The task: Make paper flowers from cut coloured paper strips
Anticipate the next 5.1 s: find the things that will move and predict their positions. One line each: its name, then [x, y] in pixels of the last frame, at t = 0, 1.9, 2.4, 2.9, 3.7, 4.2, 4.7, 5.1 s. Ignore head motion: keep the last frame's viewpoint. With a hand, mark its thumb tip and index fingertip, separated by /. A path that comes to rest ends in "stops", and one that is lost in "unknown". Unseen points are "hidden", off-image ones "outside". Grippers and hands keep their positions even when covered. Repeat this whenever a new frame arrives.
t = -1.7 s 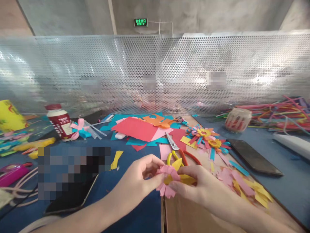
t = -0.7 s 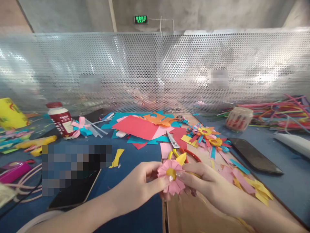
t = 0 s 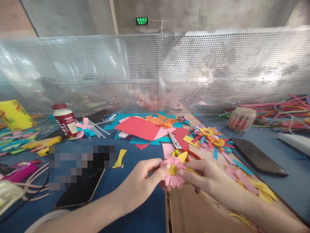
pink paper flower with yellow leaves: [173, 172] [147, 179] stops
orange paper sheet with cutouts: [161, 120] [161, 120] [161, 120] [161, 120] [157, 116] [154, 112] [156, 113] [157, 116]
large red paper sheet: [139, 127] [139, 127] [139, 122] [137, 119] [146, 102] [143, 115] stops
pink paper sheet: [163, 131] [163, 131] [160, 130] [135, 123] [138, 117] [136, 122] [139, 122] [134, 120]
left hand: [170, 166]/[172, 182] [142, 150]/[143, 148] [140, 136]/[143, 128] [136, 134]/[139, 123] [140, 145]/[144, 137] [141, 145]/[146, 140] [139, 136]/[136, 120] [136, 132]/[128, 115]

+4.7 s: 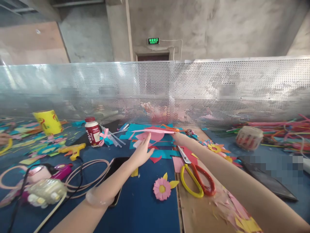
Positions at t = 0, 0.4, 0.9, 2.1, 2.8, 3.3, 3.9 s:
orange paper sheet with cutouts: [167, 127] [168, 130] [169, 133] [169, 133] [169, 133] [167, 131] [177, 114]
small red paper piece: [189, 154] [189, 154] [189, 154] [194, 137] [185, 149] stops
left hand: [153, 149]/[151, 134] [151, 145]/[145, 130] [151, 148]/[151, 138] [152, 153]/[153, 144] [150, 151]/[149, 142] [151, 152]/[150, 142] [152, 151]/[152, 142]
right hand: [176, 141]/[171, 138] [173, 132]/[172, 132] [184, 147]/[183, 142] [196, 127]/[194, 127] [196, 134]/[195, 132] [176, 137]/[173, 139] [183, 123]/[180, 115]

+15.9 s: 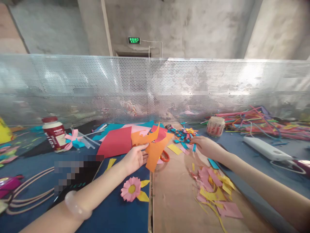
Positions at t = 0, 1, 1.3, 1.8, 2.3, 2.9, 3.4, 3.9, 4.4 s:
scissors with red and yellow handles: [164, 156] [164, 156] [164, 156] [164, 156] [164, 147] [153, 139] [172, 133] [192, 138] [220, 123]
orange paper sheet with cutouts: [154, 145] [155, 147] [155, 147] [154, 146] [149, 144] [155, 148] [142, 138] [148, 153] [151, 159]
left hand: [149, 146]/[152, 143] [149, 146]/[151, 144] [149, 146]/[151, 143] [149, 146]/[152, 143] [144, 141]/[150, 140] [145, 142]/[154, 140] [136, 140]/[137, 140] [146, 142]/[147, 141] [147, 147]/[146, 140]
right hand: [198, 145]/[189, 145] [202, 156]/[187, 147] [206, 153]/[190, 147] [205, 162]/[190, 156] [167, 147]/[164, 152] [151, 141]/[149, 147] [172, 131]/[171, 134] [190, 140]/[192, 143] [230, 122]/[208, 126]

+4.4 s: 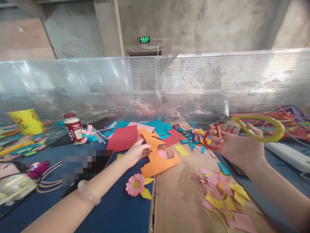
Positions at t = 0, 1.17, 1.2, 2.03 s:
scissors with red and yellow handles: [232, 124] [247, 129] [247, 129] [240, 134]
orange paper sheet with cutouts: [156, 158] [148, 144] [148, 144] [133, 136]
left hand: [153, 146]/[152, 138] [144, 136]/[142, 136] [143, 136]/[141, 135] [128, 133]/[123, 126]
right hand: [246, 124]/[218, 127] [241, 129]/[237, 128] [241, 129]/[236, 128] [233, 133]/[231, 136]

